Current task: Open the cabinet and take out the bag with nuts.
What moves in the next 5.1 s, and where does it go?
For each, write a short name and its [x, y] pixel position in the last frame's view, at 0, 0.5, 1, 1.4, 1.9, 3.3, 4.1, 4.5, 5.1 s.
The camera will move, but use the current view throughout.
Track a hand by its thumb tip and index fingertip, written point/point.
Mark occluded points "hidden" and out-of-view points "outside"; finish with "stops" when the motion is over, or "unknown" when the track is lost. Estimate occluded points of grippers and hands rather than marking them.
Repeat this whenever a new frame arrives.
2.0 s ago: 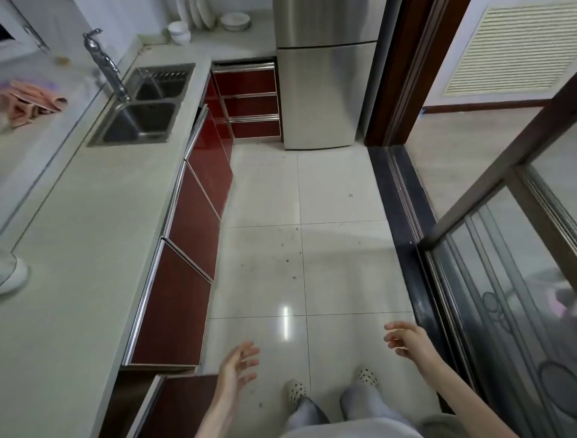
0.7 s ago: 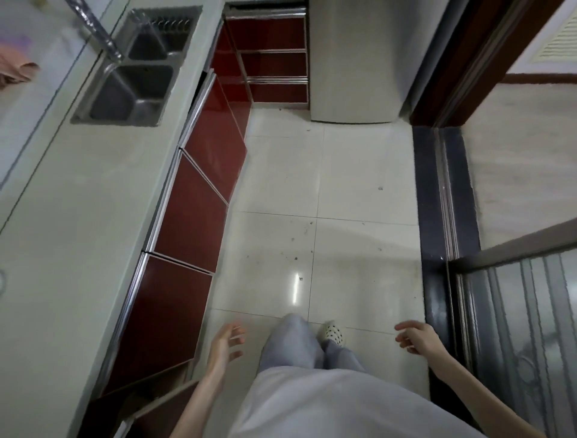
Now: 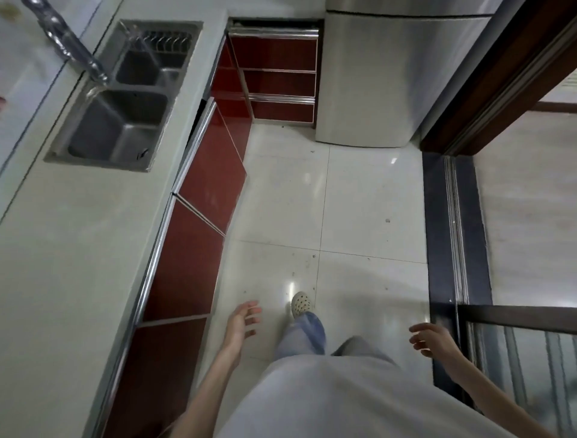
red cabinet door: [183, 265] [183, 265] [183, 265] [183, 265] [183, 265] [183, 237] [224, 222] [233, 214] [232, 216]
left hand: [247, 306]/[257, 302] [233, 238]/[242, 236] [227, 234]/[233, 228] [217, 260]/[220, 252] [162, 287]/[162, 280] [146, 311]/[132, 308] [246, 241]/[246, 242] [236, 253]/[237, 249] [220, 308]/[222, 302]
right hand: [420, 340]/[408, 335] [404, 279]/[393, 277] [338, 163]/[331, 164] [269, 164]/[264, 171] [193, 224]/[185, 227] [155, 259]/[150, 266] [230, 223]/[233, 230] [238, 203]/[246, 209] [235, 209]/[230, 202]

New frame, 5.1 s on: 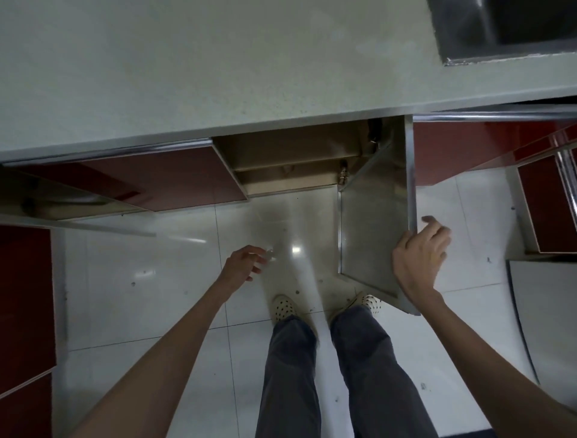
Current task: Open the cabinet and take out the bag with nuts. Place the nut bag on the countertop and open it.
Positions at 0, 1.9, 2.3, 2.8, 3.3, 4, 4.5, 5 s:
red cabinet door: [379, 212] [383, 203] [383, 203] [383, 203] [383, 203] [380, 203] [343, 177] [307, 163]
clear and red bag of nuts: [288, 170] [280, 177] [289, 230] [310, 279] [450, 303] [437, 305] [270, 271] [280, 256]
left hand: [256, 258]/[265, 255] [252, 227]/[257, 223] [262, 247]/[269, 243] [252, 296]/[261, 288] [409, 249]/[413, 218] [396, 255]/[411, 246] [291, 230]/[300, 219] [242, 210]/[238, 182]
right hand: [410, 237]/[419, 223] [284, 170]/[286, 175] [296, 225]/[299, 225] [327, 266]/[330, 280] [434, 274]/[436, 261] [411, 289]/[417, 305] [285, 255]/[282, 256] [296, 245]/[304, 263]

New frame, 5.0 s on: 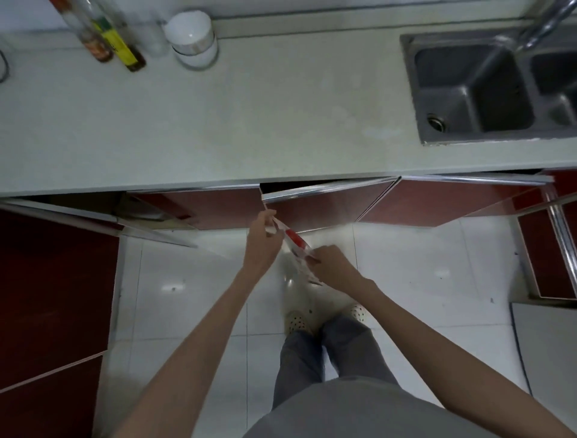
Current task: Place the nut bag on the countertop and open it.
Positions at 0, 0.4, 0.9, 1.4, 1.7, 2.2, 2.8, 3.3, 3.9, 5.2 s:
clear and red bag of nuts: [301, 254] [327, 285] [407, 305] outside outside outside outside outside outside outside
left hand: [280, 232]/[279, 216] [324, 238]/[300, 213] [397, 251]/[399, 268] outside/[556, 248] outside outside outside outside outside outside
right hand: [310, 256]/[315, 269] [343, 274]/[345, 288] [405, 288]/[401, 294] [552, 271]/[557, 291] outside outside outside outside outside outside

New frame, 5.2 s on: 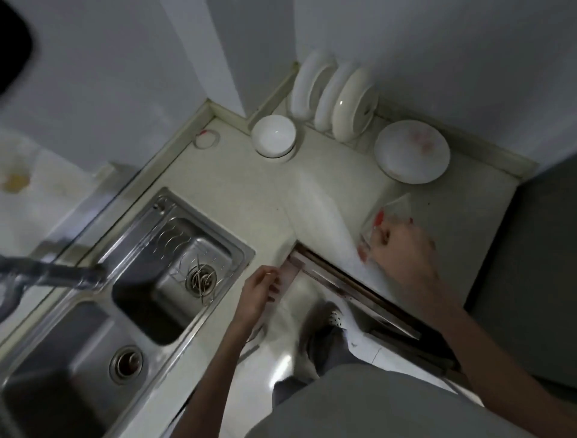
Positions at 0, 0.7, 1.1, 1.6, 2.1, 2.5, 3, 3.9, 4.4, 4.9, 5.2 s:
clear and red bag of nuts: [379, 228] [362, 271] stops
left hand: [274, 276]/[282, 277] outside outside outside outside outside outside outside outside outside outside
right hand: [381, 230]/[386, 242] [238, 437]/outside outside outside outside outside outside outside unknown

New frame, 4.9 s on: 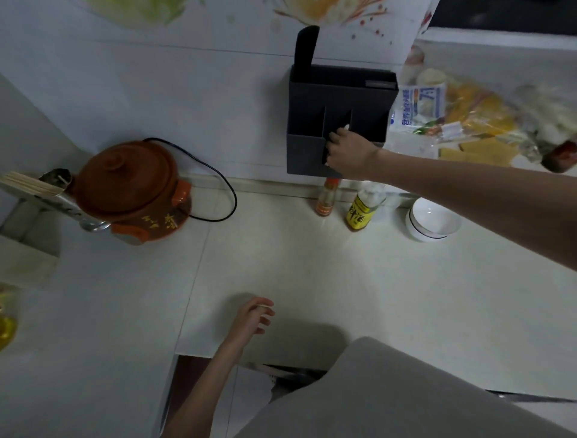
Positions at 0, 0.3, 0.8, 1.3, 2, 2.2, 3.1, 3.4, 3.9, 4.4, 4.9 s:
soup spoon with red flower pattern: [346, 128] [351, 125] [370, 182] [495, 246] [518, 223] [516, 220] outside outside outside outside outside
small clear zip bag: [423, 160] [423, 160] [423, 160] [423, 160] [429, 157] [423, 159] [527, 193] outside outside outside outside
left hand: [264, 310]/[273, 307] [258, 303]/[268, 299] [307, 283]/[318, 282] [431, 215]/[441, 216] [445, 161]/[422, 148] [433, 170]/[419, 151] [560, 205]/[547, 197] outside outside outside outside
right hand: [338, 160]/[336, 155] [342, 152]/[337, 150] [390, 188]/[384, 190] [496, 258]/[485, 263] [520, 233]/[510, 236] [516, 231]/[509, 232] outside/[569, 212] outside outside outside outside

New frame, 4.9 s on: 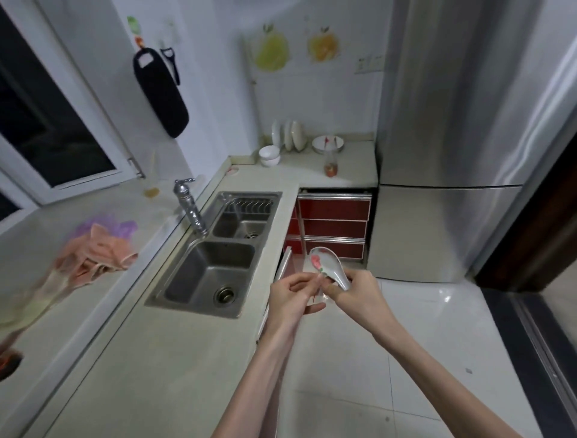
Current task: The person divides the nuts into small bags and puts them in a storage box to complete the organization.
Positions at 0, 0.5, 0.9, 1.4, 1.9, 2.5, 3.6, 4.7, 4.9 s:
soup spoon with red flower pattern: [329, 266] [325, 184] [327, 161] [345, 130] [342, 126] [325, 117] [321, 117] [320, 116] [326, 114]
small clear zip bag: [317, 287] [311, 193] [312, 163] [337, 125] [340, 117] [320, 109] [317, 110] stops
left hand: [324, 275]/[325, 278] [318, 197]/[322, 197] [318, 174]/[321, 175] [337, 140]/[340, 139] [345, 132]/[344, 134] [324, 124]/[327, 119] [319, 125]/[323, 129] [322, 121]/[324, 118] [319, 122]/[324, 117]
right hand: [321, 277]/[325, 290] [320, 196]/[322, 202] [323, 173]/[325, 175] [341, 137]/[345, 143] [340, 129]/[344, 136] [324, 123]/[329, 122] [321, 119]/[322, 122] [322, 122]/[323, 121] [326, 120]/[327, 120]

